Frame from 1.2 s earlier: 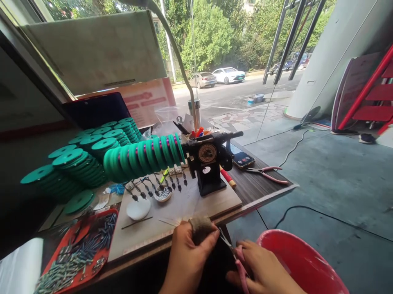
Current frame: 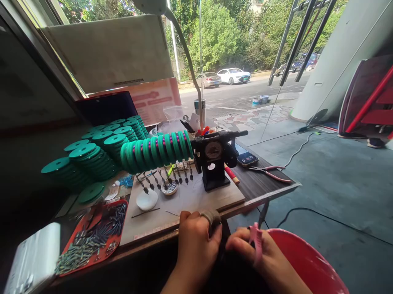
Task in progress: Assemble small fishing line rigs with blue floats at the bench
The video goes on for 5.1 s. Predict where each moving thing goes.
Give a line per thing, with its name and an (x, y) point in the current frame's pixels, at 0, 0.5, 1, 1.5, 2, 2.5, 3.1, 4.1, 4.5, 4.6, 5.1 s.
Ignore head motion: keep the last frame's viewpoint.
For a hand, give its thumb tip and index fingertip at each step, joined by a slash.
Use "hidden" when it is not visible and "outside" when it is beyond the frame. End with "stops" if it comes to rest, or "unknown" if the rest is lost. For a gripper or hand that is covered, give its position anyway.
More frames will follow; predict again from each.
pink-handled scissors: (257, 239) (256, 228) (272, 226) (242, 252) (240, 250) (239, 246) (239, 244) (247, 239) (250, 236) (273, 231) (235, 236)
left hand: (217, 224)/(220, 225) (225, 234)/(230, 232) (219, 216)/(222, 223) (219, 210)/(222, 216) (220, 208)/(223, 215) (219, 211)/(222, 214) (214, 210)/(216, 218) (219, 223)/(216, 222) (219, 231)/(216, 214) (219, 237)/(216, 212) (229, 243)/(228, 205)
right hand: (227, 239)/(230, 254) (232, 229)/(230, 236) (242, 218)/(238, 221) (230, 235)/(223, 242) (232, 232)/(226, 241) (233, 230)/(228, 238) (233, 231)/(230, 239) unknown

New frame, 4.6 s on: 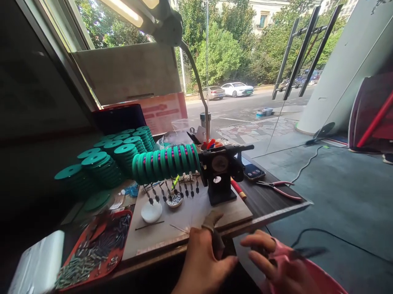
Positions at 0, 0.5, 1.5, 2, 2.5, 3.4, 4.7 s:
pink-handled scissors: (287, 254) (245, 256) (277, 241) (257, 266) (250, 266) (249, 268) (291, 254)
left hand: (228, 256)/(224, 228) (240, 264)/(237, 221) (229, 225)/(231, 235) (230, 223)/(230, 238) (227, 227)/(230, 226) (222, 226)/(226, 233) (236, 272)/(232, 231)
right hand: (247, 252)/(242, 251) (225, 252)/(225, 264) (253, 226)/(252, 232) (242, 251)/(236, 261) (243, 252)/(233, 260) (241, 250)/(235, 260) (255, 250)/(249, 245)

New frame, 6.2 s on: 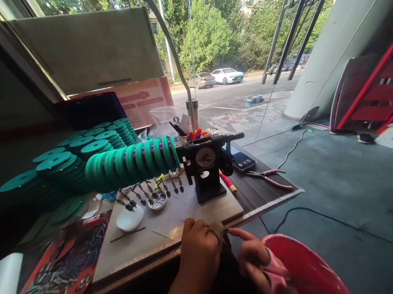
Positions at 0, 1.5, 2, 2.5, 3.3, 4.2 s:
pink-handled scissors: (276, 270) hidden (240, 268) (240, 271) (237, 271) (238, 285)
left hand: (217, 228)/(220, 237) (215, 225)/(220, 237) (214, 229)/(217, 226) (209, 229)/(212, 239) (212, 255)/(210, 249) (215, 262)/(214, 265)

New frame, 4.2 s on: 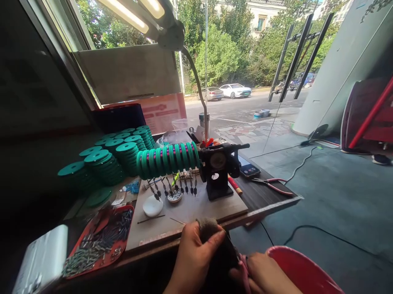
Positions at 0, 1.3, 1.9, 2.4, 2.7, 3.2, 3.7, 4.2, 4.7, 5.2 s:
pink-handled scissors: (242, 266) (237, 223) (286, 239) (246, 262) (243, 257) (244, 256) (242, 256) (254, 257) (240, 257) (243, 253)
left hand: (226, 229)/(224, 234) (223, 235)/(228, 224) (221, 223)/(225, 222) (223, 220)/(228, 230) (223, 220)/(228, 227) (224, 219)/(228, 220) (220, 223)/(220, 219) (221, 221)/(223, 219) (224, 228)/(223, 230) (222, 235)/(220, 225)
right hand: (234, 269)/(241, 285) (224, 228)/(226, 232) (253, 228)/(251, 243) (235, 248)/(233, 258) (241, 241)/(234, 248) (242, 241)/(233, 245) (238, 239)/(235, 248) (237, 251)/(243, 251) (235, 266)/(244, 275) (235, 255)/(247, 275)

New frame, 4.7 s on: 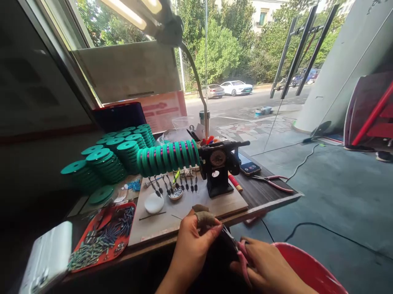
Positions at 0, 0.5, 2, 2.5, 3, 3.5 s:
pink-handled scissors: (239, 252) (242, 248) hidden (207, 245) (217, 245) (223, 265)
left hand: (223, 223)/(222, 226) (221, 230)/(219, 221) outside/(234, 293) outside (153, 252)/(156, 246) (168, 279)/(173, 276)
right hand: (234, 260)/(243, 269) (234, 250)/(246, 269) unknown

